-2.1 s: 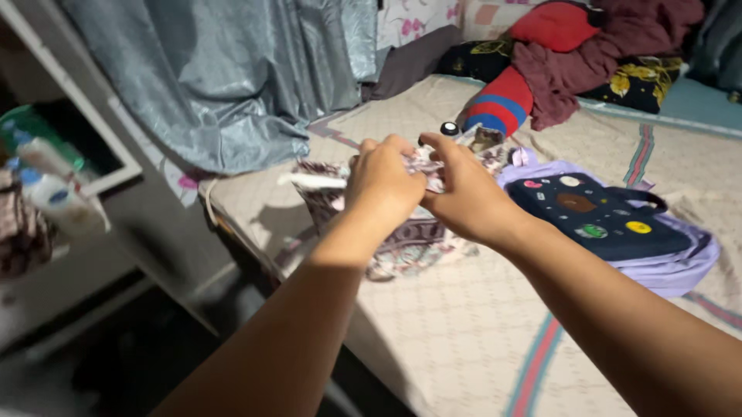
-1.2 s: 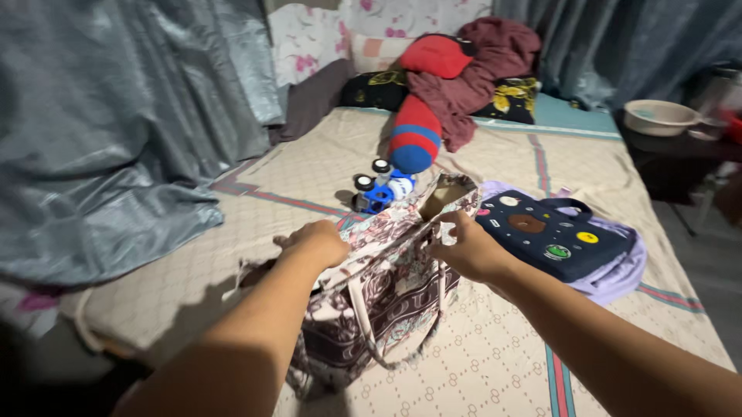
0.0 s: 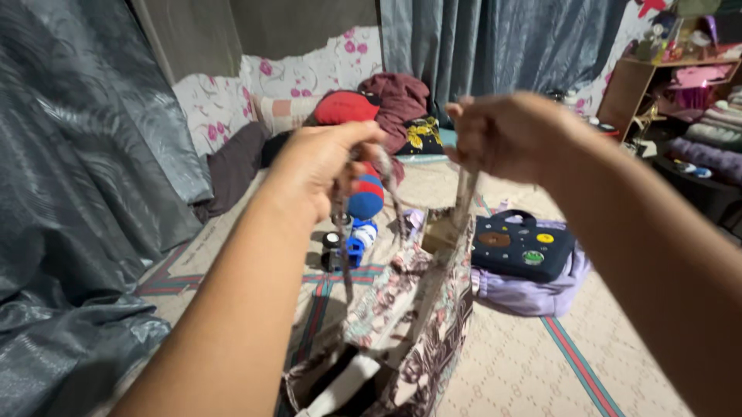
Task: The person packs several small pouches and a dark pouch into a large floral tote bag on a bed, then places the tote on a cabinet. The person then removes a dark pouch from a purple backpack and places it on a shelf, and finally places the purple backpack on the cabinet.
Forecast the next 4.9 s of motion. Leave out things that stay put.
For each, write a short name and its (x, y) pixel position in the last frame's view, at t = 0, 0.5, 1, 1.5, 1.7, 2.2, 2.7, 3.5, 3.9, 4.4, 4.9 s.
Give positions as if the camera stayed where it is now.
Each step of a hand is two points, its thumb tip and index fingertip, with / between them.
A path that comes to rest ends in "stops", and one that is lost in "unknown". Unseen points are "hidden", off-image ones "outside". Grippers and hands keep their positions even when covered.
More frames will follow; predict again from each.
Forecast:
floral tote bag: (406, 330) (437, 325) (487, 340) (476, 389) (466, 405) (444, 395) (461, 402) (702, 416) outside outside (741, 410)
left hand: (380, 123)/(379, 141) (451, 129)/(448, 142) (592, 14)/(557, 75) (506, 114)/(485, 141) (456, 180)/(436, 182) (328, 323)/(299, 269) (364, 370)/(370, 343) (530, 293)/(519, 275) (577, 365)/(527, 318) (572, 321)/(549, 323) (710, 376)/(657, 283)
right hand: (452, 98)/(444, 106) (490, 84)/(451, 117) (540, 275)/(539, 194) (564, 388)/(538, 298) (571, 378)/(563, 319) (581, 366)/(595, 312) (612, 388)/(604, 368) outside outside outside outside

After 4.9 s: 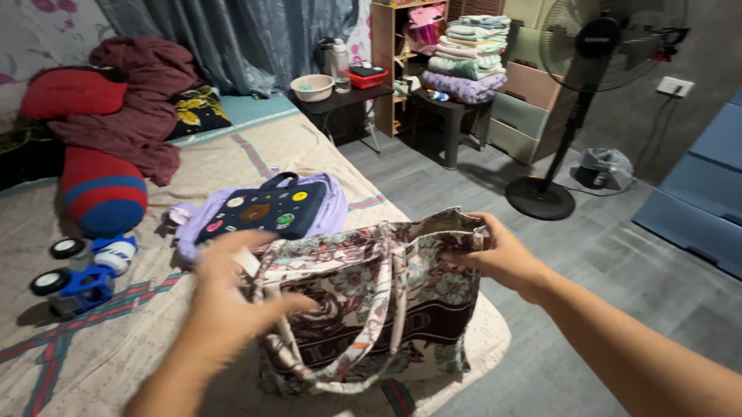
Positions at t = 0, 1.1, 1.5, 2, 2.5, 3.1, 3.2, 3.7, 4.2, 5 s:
floral tote bag: (369, 307) (373, 306) (363, 315) (368, 313) (364, 321) (452, 218) (480, 207) (568, 183) (593, 164) (517, 67)
left hand: (303, 307)/(260, 239) (259, 269)/(234, 280) (216, 289)/(196, 281) (262, 344)/(245, 253) (330, 269)/(341, 263) (436, 161)/(443, 156) (461, 146)/(468, 141) (543, 134)/(551, 126) (562, 126)/(572, 115) (501, 40)/(510, 36)
right hand: (449, 258)/(459, 221) (287, 276)/(278, 276) (288, 295)/(279, 292) (390, 295)/(351, 255) (386, 277)/(384, 256) (484, 167)/(478, 150) (504, 156)/(500, 138) (590, 135)/(587, 122) (614, 122)/(607, 111) (537, 40)/(534, 33)

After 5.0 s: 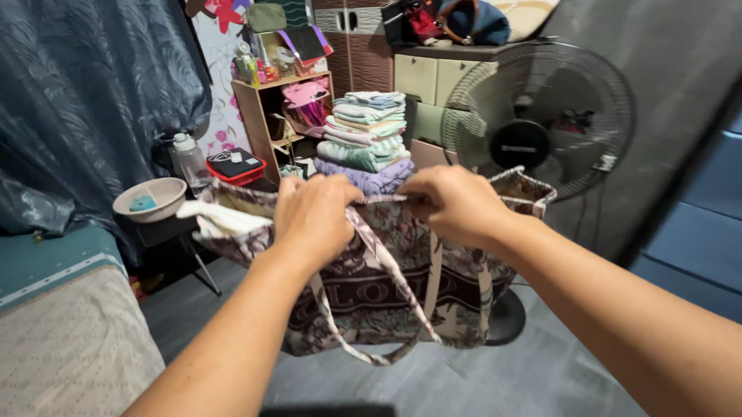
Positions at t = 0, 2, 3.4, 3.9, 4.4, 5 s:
floral tote bag: (383, 269) outside outside outside outside outside
left hand: (339, 214)/(359, 203) outside (429, 3)/outside (431, 9)/outside (435, 14)/outside (419, 43)/(413, 16)
right hand: (412, 213)/(404, 195) outside (481, 7)/(501, 2) (474, 12)/outside (454, 21)/outside (418, 44)/(426, 19)

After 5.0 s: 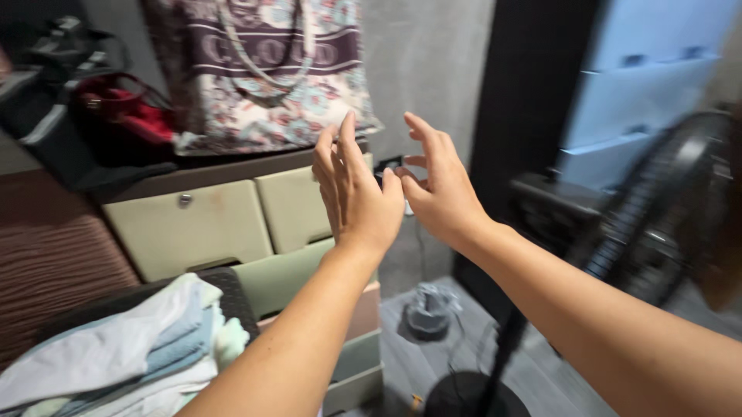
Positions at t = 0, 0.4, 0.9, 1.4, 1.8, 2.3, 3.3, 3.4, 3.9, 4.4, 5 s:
left hand: (390, 173)/(347, 114) (462, 218)/(431, 158) outside unknown
right hand: (402, 177)/(408, 115) (477, 221)/(489, 157) outside unknown

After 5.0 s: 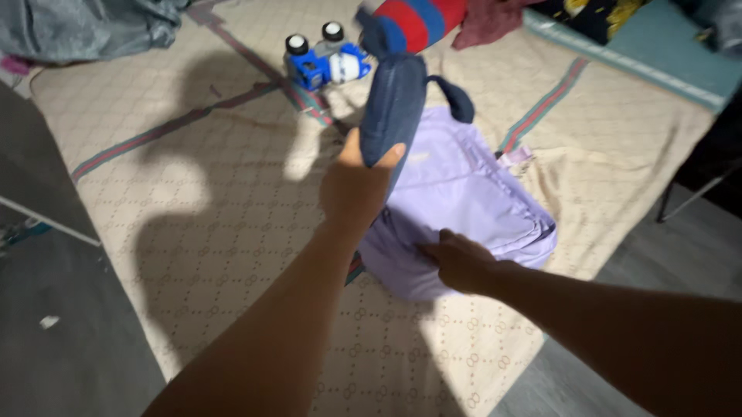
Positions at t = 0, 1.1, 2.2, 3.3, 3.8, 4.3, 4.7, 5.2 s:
navy pouch with cartoon patches: (392, 116) (336, 290) (262, 177) outside stops
purple backpack: (452, 208) (455, 344) (443, 286) (368, 337) (355, 384) (304, 366) (387, 381) (513, 337)
left hand: (400, 149)/(370, 137) (322, 303)/(289, 261) (252, 214)/(256, 221) (287, 273)/(301, 269) (279, 170)/(278, 157) (247, 160)/(257, 144) (237, 366)/(246, 349) (284, 357)/(290, 349)
right hand: (445, 261)/(416, 252) outside/(423, 409) (336, 256)/(343, 244) (379, 207)/(413, 188) (344, 244)/(365, 220) (405, 188)/(376, 230) (509, 204)/(485, 219) outside

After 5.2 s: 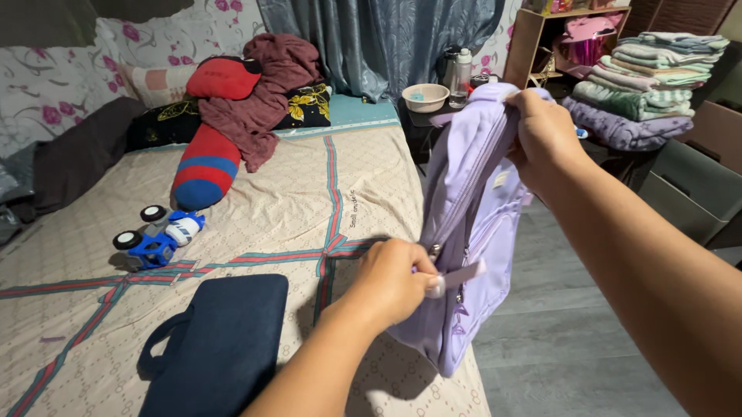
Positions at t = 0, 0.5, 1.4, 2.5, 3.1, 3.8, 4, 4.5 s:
navy pouch with cartoon patches: (220, 347) (220, 347) (202, 340) outside outside outside outside outside
purple backpack: (470, 226) (472, 254) (406, 280) (380, 301) (380, 301) hidden hidden hidden
left hand: (435, 279)/(432, 277) (329, 309)/(325, 310) (217, 371)/(220, 393) (564, 186)/(548, 190) outside (736, 134)/outside (679, 99)/(674, 87) (673, 45)/(677, 59)
right hand: (511, 98)/(508, 109) (470, 150)/(470, 167) (330, 231)/(339, 245) (689, 139)/(626, 149) outside outside outside outside

